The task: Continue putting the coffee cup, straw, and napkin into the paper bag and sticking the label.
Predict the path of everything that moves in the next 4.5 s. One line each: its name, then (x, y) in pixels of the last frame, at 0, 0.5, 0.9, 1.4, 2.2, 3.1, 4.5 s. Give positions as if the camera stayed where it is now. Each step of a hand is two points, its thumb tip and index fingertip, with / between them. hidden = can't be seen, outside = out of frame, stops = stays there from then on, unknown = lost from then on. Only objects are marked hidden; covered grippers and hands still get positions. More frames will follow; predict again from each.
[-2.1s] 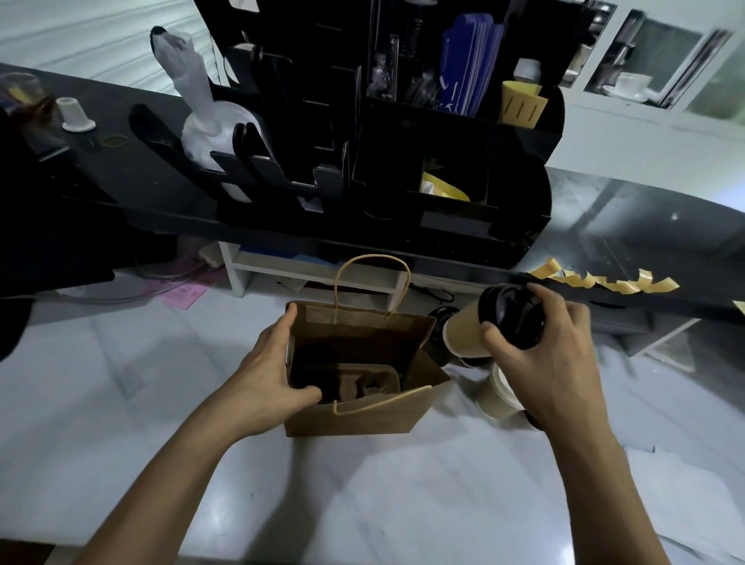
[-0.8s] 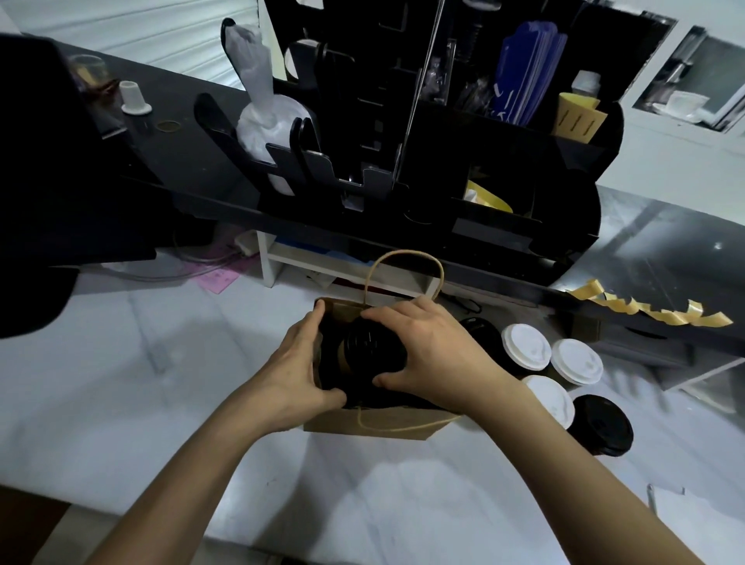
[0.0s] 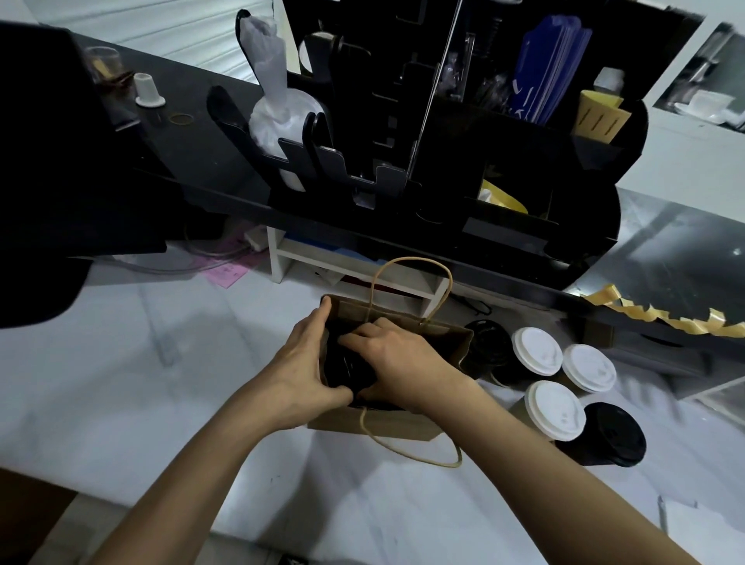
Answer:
brown paper bag with handles: (387, 379) (387, 378) (387, 378) (385, 380) (398, 366) (398, 364) (387, 371)
black coffee cup with black lid: (487, 347) (487, 347) (487, 347) (487, 347) (487, 347) (484, 340) (474, 317)
left hand: (349, 391)/(328, 291) (349, 390)/(328, 292) (346, 390)/(324, 292) (353, 384)/(328, 290) (358, 368)/(333, 283) (355, 370)/(332, 285) (359, 374)/(334, 284)
right hand: (353, 381)/(333, 332) (344, 383)/(336, 347) (344, 389)/(333, 346) (378, 349)/(372, 322) (495, 301)/(486, 301) (467, 353)/(488, 319) (475, 329)/(502, 262)

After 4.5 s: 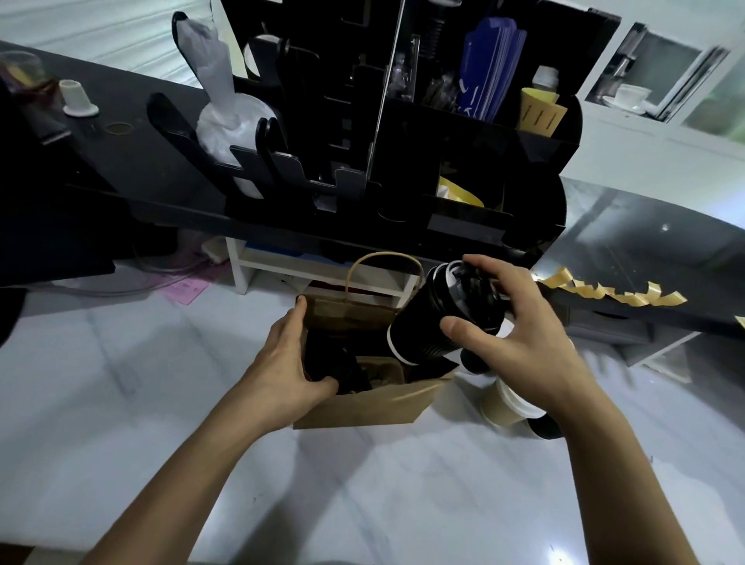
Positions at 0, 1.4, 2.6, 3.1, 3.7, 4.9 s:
brown paper bag with handles: (363, 373) (369, 373) (369, 372) (376, 372) (413, 383) (457, 364)
black coffee cup with black lid: (442, 312) (384, 361) (381, 362) (422, 375) (422, 375) hidden
left hand: (336, 379)/(302, 292) (334, 386)/(303, 295) (336, 386)/(307, 296) (343, 385)/(315, 298) (367, 387)/(349, 303) (444, 279)/(453, 231)
right hand: (444, 323)/(464, 256) (390, 378)/(382, 327) (385, 379)/(383, 332) (437, 350)/(430, 323) (486, 387)/(479, 341) (536, 288)/(533, 247)

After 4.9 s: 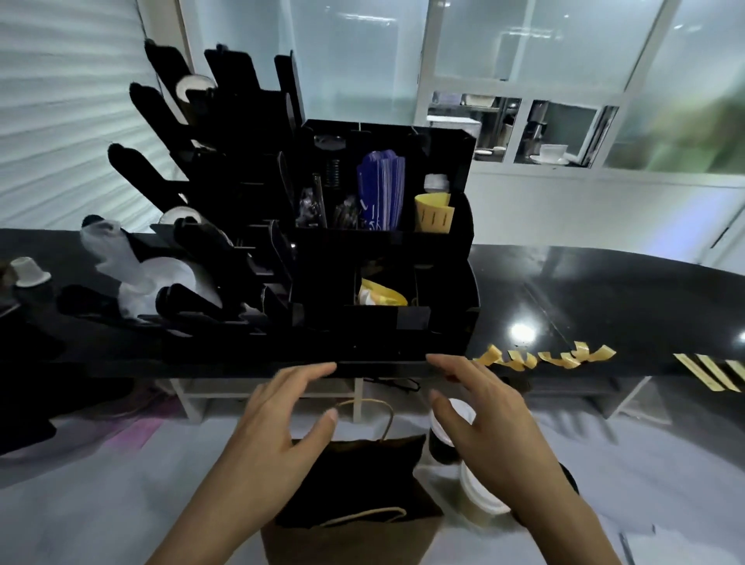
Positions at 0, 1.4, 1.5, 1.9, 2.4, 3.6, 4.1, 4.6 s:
wrapped black straws: hidden hidden hidden hidden (368, 196) (381, 209) (368, 263) (385, 324)
left hand: (334, 411)/(338, 361) (365, 255)/(355, 219) (363, 250)/(355, 216) (352, 248)/(343, 218) (354, 243)/(346, 211) (357, 248)/(347, 206) (357, 301)/(371, 293) (373, 352)/(388, 336)
right hand: (436, 394)/(427, 353) (356, 209)/(355, 202) (345, 202)/(345, 191) (348, 207)/(342, 204) (359, 176)/(354, 175) (396, 173)/(397, 169) (389, 240)/(388, 217) (386, 322)/(381, 322)

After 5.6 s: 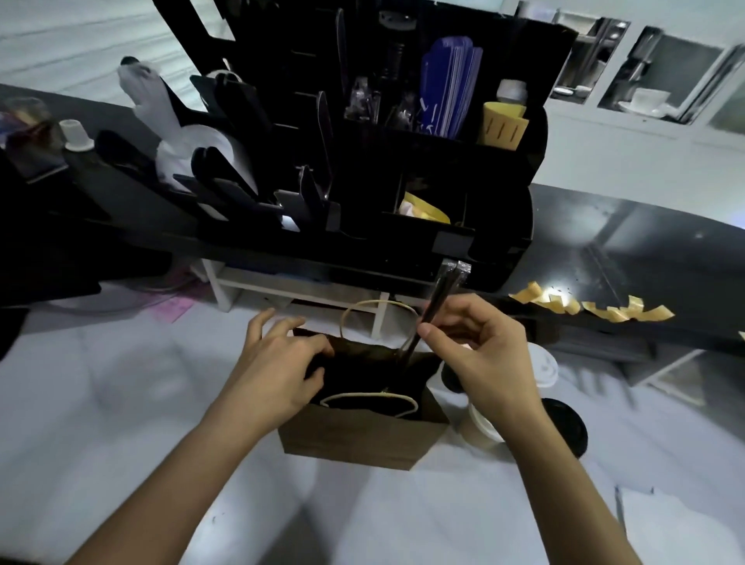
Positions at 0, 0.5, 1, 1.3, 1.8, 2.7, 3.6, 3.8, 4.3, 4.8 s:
wrapped black straws: (426, 320) (393, 351) hidden hidden hidden hidden hidden hidden hidden hidden
white paper napkins: (675, 530) (675, 530) (675, 530) (675, 530) (675, 530) (675, 530) (675, 530) (675, 530) (675, 530) (698, 548)
left hand: (326, 360)/(335, 344) (344, 413)/(339, 326) (346, 419)/(328, 303) (347, 417)/(331, 303) (346, 386)/(338, 312) (388, 357)/(404, 333) (665, 526)/(677, 507) (700, 554)/(709, 538) outside/(677, 553) (648, 549)/(656, 525)
right hand: (423, 329)/(426, 315) (389, 352)/(384, 339) (375, 351)/(365, 346) (377, 357)/(366, 347) (397, 348)/(389, 338) (470, 373)/(460, 371) (744, 563)/(729, 551) outside outside/(678, 564) (668, 559)/outside

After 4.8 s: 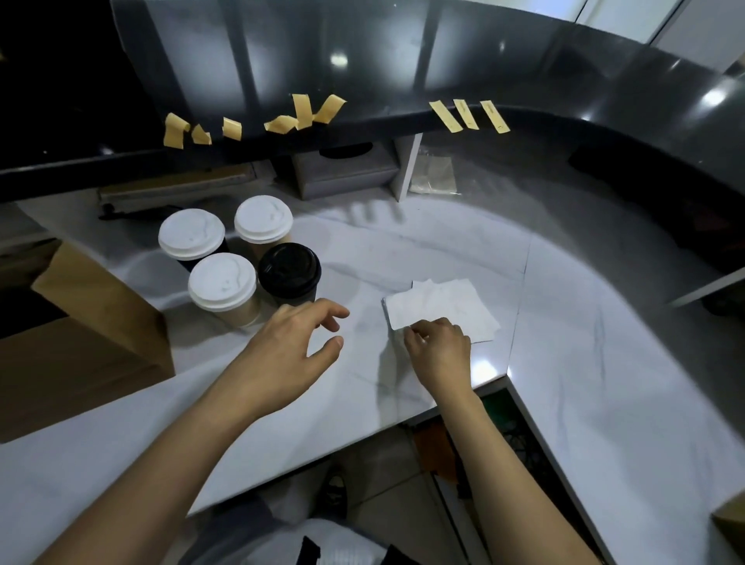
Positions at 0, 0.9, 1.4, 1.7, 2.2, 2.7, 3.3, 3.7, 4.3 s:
white paper napkins: (433, 310) (429, 313) (419, 322) (424, 316) (407, 319) (346, 351) (188, 339) (145, 275) (113, 243)
left hand: (340, 337)/(348, 313) (347, 324)/(357, 307) (342, 326)/(353, 310) (337, 326)/(349, 311) (341, 325)/(351, 302) (324, 322)/(331, 310) (144, 318)/(156, 298) outside outside
right hand: (413, 330)/(410, 342) (427, 351)/(417, 346) (408, 354)/(423, 351) (427, 355)/(424, 364) (419, 315)/(415, 325) (352, 309)/(351, 329) (209, 327)/(195, 313) (170, 263)/(165, 256) (132, 227)/(135, 229)

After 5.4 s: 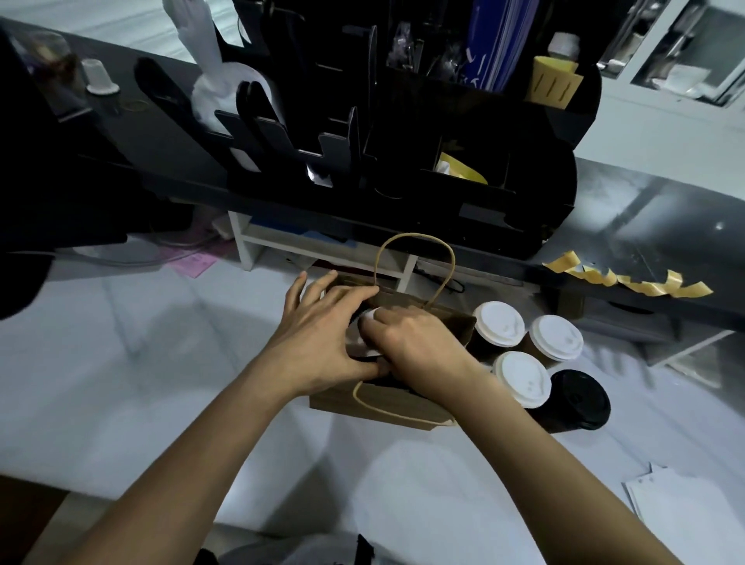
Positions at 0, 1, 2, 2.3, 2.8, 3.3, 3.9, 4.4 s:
white paper napkins: (363, 332) (389, 345) (389, 345) hidden hidden hidden hidden hidden
left hand: (389, 365)/(378, 281) (349, 315)/(358, 288) (336, 348)/(346, 331) (338, 344)/(338, 332) (343, 335)/(350, 326) stops
right hand: (372, 352)/(365, 330) (450, 316)/(444, 320) (438, 376)/(445, 360) (452, 369)/(454, 361) (452, 366)/(467, 343) (542, 281)/(541, 283) (559, 272)/(556, 268) (577, 251)/(544, 261)

